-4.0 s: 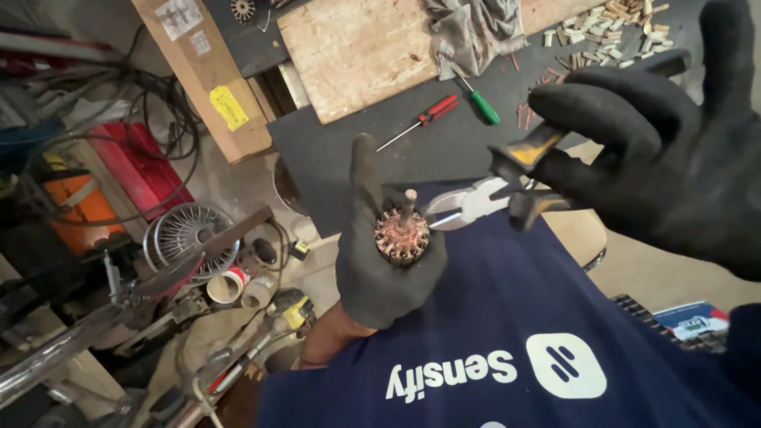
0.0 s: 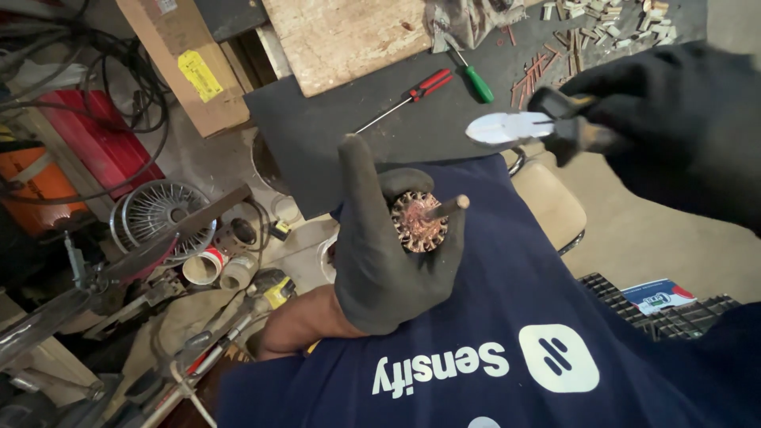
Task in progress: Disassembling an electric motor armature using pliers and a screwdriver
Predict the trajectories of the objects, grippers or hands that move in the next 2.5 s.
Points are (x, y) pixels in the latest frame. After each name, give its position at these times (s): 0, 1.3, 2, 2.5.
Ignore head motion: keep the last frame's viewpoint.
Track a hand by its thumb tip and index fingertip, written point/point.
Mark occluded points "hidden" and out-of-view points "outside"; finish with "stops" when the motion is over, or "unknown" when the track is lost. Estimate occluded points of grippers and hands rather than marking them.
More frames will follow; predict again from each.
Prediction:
motor armature with steel shaft: (420, 221) (315, 262) (326, 323) (352, 299)
pliers with black and yellow handles: (549, 126) (425, 144) stops
red-handled screwdriver: (410, 96) (400, 108) (479, 255) (460, 399)
left hand: (458, 201)/(350, 141) (324, 238)/(240, 199) (349, 301)/(293, 251) (379, 285)/(332, 230)
right hand: (589, 127)/(561, 105) (418, 99)/(409, 82) (554, 172)/(530, 127) (579, 259)/(542, 239)

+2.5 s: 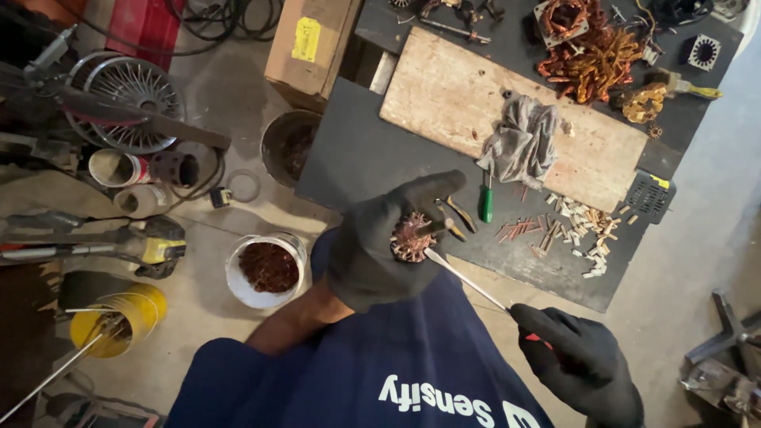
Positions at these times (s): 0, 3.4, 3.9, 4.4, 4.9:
motor armature with steel shaft: (411, 237) (405, 257) (402, 253) (400, 250) (400, 248)
red-handled screwdriver: (511, 313) hidden hidden (534, 290) (528, 277)
left hand: (434, 242)/(453, 177) (426, 306)/(472, 227) (427, 299)/(468, 223) (398, 233)/(453, 206) (393, 229)/(446, 202)

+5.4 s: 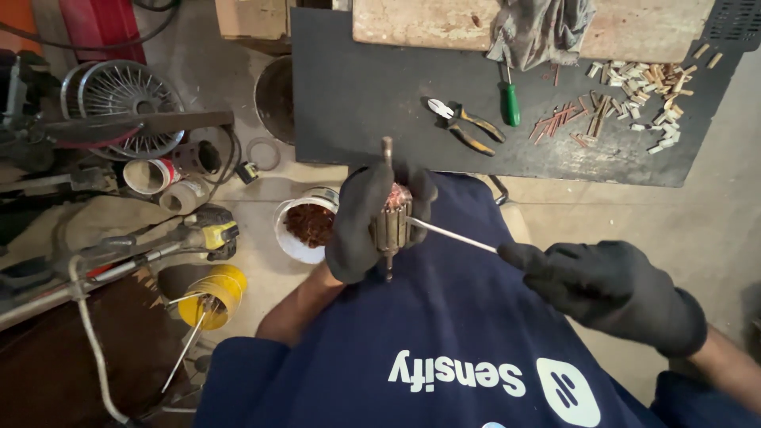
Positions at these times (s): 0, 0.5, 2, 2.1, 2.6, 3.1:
motor armature with steel shaft: (390, 216) (390, 207) (339, 74) (344, 62) (369, 90) (376, 90)
red-handled screwdriver: (499, 252) (499, 230) (509, 101) (547, 89) (541, 134) (549, 109)
left hand: (385, 167)/(432, 196) (396, 149)/(425, 195) (277, 40)/outside (279, 31)/outside (286, 3)/(331, 1) (384, 78)/(382, 79)
right hand: (535, 288)/(510, 249) (534, 260)/(507, 225) (501, 110)/(488, 109) (540, 97)/(533, 69) (542, 140)/(536, 112) (550, 123)/(544, 106)

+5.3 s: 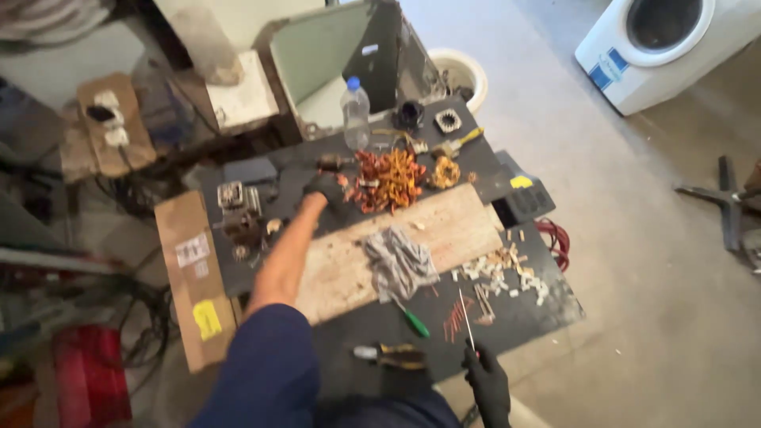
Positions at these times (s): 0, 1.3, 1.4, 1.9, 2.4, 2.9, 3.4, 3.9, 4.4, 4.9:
red-handled screwdriver: (472, 344) (380, 322) stops
square stator with copper windings: (342, 185) (334, 389) (337, 386) (331, 394) (336, 394) stops
left hand: (348, 190)/(341, 193) (334, 390)/(332, 380) (343, 402)/(336, 385) (320, 399)/(298, 388) (306, 366)/(294, 365) (234, 326)/(217, 339) (224, 330)/(216, 330) (224, 330)/(218, 329) (226, 329)/(223, 326) (227, 328)/(227, 324)
right hand: (468, 351)/(466, 339) (383, 343)/(374, 330) (386, 350)/(376, 340) (394, 362)/(391, 344) (385, 347)/(385, 341) (358, 280)/(368, 280) (263, 140)/(273, 151) (266, 171)/(280, 169) (239, 158)/(252, 149) (243, 170)/(258, 171)

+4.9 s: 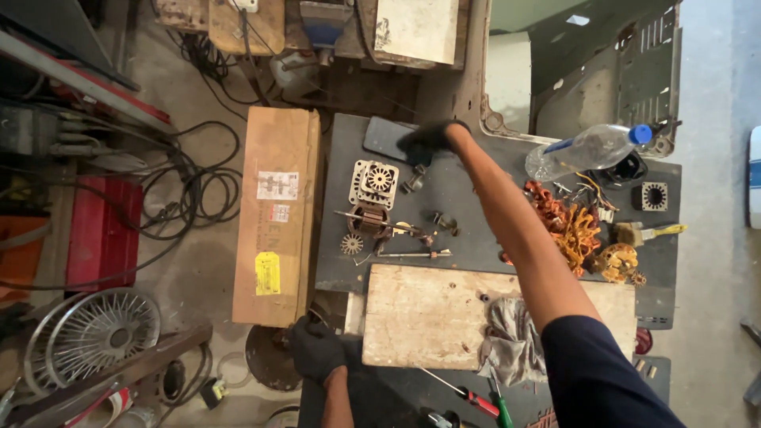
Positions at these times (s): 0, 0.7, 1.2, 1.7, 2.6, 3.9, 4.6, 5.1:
pliers with black and yellow handles: (445, 421) (445, 421) (445, 421) (456, 418) (437, 401) (435, 411) (449, 424) outside
square stator with copper windings: outside outside outside outside outside (369, 399) outside outside
left hand: (309, 326)/(308, 317) (311, 326)/(308, 317) (313, 335)/(311, 328) (316, 318)/(315, 322) outside (382, 418)/(374, 387) outside outside/(379, 417)
right hand: (399, 144)/(414, 152) (440, 173)/(455, 179) (448, 290)/(456, 309) outside outside outside outside outside

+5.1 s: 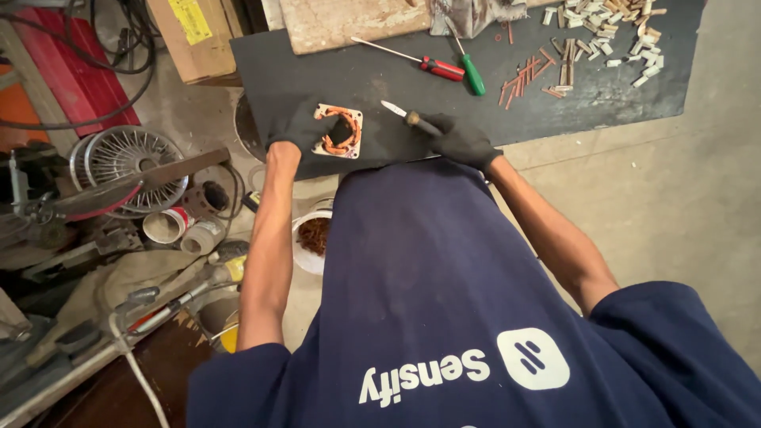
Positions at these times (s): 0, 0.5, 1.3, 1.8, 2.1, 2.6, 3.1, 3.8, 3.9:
pliers with black and yellow handles: (414, 120) (401, 116) (378, 124) (393, 118) (380, 116) (382, 110) (357, 72) (392, 123) (383, 131)
square stator with copper windings: (338, 131) (332, 119) (331, 123) (334, 129) (334, 129) (330, 123) (329, 99) (337, 125) (340, 124)
left hand: (334, 116)/(327, 101) (336, 130)/(327, 101) (334, 131)/(315, 94) (331, 135)/(327, 105) (328, 139)/(323, 103) (318, 117)/(318, 89) (328, 59)/(336, 81) (307, 76)/(309, 91) (321, 78)/(317, 102)
right hand: (437, 150)/(415, 119) (432, 140)/(403, 120) (393, 143)/(385, 126) (426, 134)/(400, 123) (406, 134)/(389, 123) (410, 122)/(401, 123) (372, 78)/(361, 77) (419, 138)/(410, 136) (407, 146)/(396, 135)

